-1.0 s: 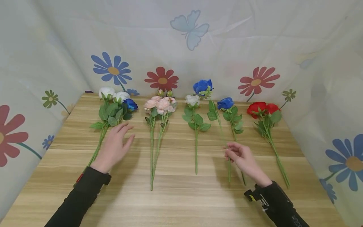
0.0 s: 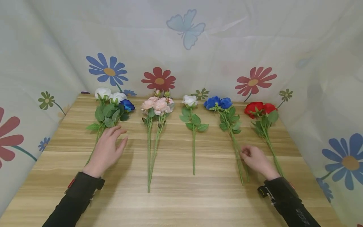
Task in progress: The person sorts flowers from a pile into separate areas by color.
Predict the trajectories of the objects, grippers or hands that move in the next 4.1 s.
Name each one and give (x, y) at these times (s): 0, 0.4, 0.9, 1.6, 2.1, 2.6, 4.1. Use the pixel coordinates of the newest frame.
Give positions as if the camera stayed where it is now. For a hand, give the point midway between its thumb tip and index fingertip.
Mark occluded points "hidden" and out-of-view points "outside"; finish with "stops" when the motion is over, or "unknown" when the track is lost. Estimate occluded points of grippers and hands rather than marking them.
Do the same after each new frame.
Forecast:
left hand: (131, 134) (130, 135) (130, 136) (128, 136) (126, 135) (122, 135) (112, 146)
right hand: (242, 151) (240, 151) (241, 153) (242, 153) (233, 142) (213, 137) (185, 142)

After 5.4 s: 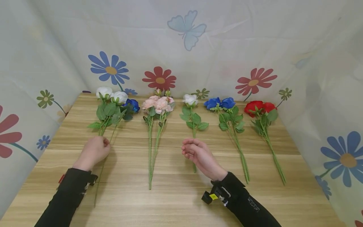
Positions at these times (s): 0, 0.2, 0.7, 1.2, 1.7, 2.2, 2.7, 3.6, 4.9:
two-tone blue rose with dark leaves: (117, 126) (118, 123) (130, 115) (152, 111) (164, 110) (169, 114) (173, 121) (212, 119) (229, 119)
left hand: (114, 145) (115, 141) (132, 133) (154, 131) (171, 131) (178, 132) (179, 132) (149, 128) (137, 133)
right hand: (187, 143) (187, 144) (188, 145) (184, 149) (178, 153) (177, 154) (180, 155) (214, 150) (240, 150)

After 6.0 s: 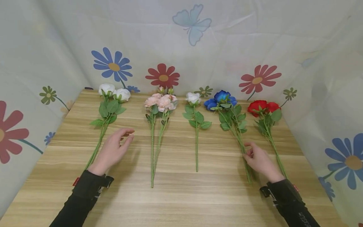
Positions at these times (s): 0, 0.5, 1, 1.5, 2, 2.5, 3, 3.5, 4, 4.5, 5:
left hand: (138, 132) (136, 130) (130, 128) (120, 127) (109, 126) (108, 127) (106, 135) (106, 135) (106, 135) (108, 132) (108, 131)
right hand: (245, 149) (248, 145) (241, 137) (215, 132) (199, 132) (194, 135) (190, 135) (188, 138) stops

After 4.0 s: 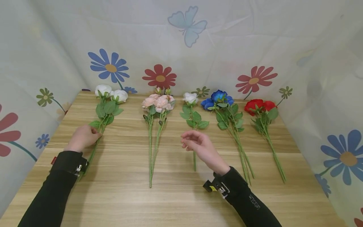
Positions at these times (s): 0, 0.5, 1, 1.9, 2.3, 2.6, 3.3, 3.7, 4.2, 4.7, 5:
white rose: (102, 117) (101, 115) (101, 113) (134, 104) (153, 103) (162, 103) (168, 109) (170, 111) (190, 109) (205, 114) (202, 115)
left hand: (103, 136) (106, 133) (105, 132) (139, 127) (159, 128) (170, 128) (178, 131) (177, 130) (160, 129) (144, 129) (143, 130)
right hand: (186, 138) (186, 139) (187, 139) (187, 143) (183, 147) (178, 151) (177, 155) (180, 154) (193, 146) (203, 147) (200, 150)

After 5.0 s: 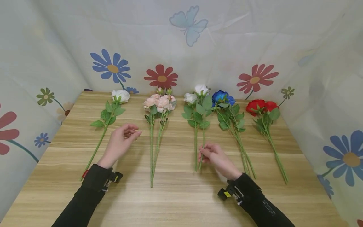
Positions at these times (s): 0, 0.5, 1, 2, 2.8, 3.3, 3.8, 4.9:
white rose: (203, 115) (195, 118) (195, 119) stops
left hand: (144, 130) (143, 131) (142, 131) (142, 131) (141, 131) (127, 128) (112, 127) (109, 132)
right hand: (201, 150) (195, 155) (195, 157) (194, 152) (193, 153) (200, 148) (206, 140) (195, 141)

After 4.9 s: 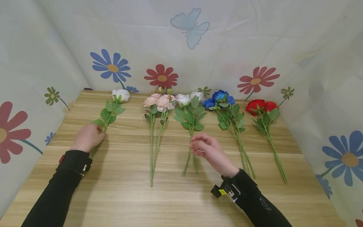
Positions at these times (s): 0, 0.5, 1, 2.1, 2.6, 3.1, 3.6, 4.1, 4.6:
white rose: (109, 119) (109, 119) (112, 123) (120, 130) (132, 120) (150, 111) (165, 109) (173, 112) (185, 115)
left hand: (109, 131) (110, 135) (114, 140) (124, 144) (136, 137) (155, 132) (172, 130) (180, 130) (175, 127)
right hand: (195, 140) (194, 141) (194, 142) (193, 144) (193, 144) (188, 149) (178, 155) (178, 156) (185, 153)

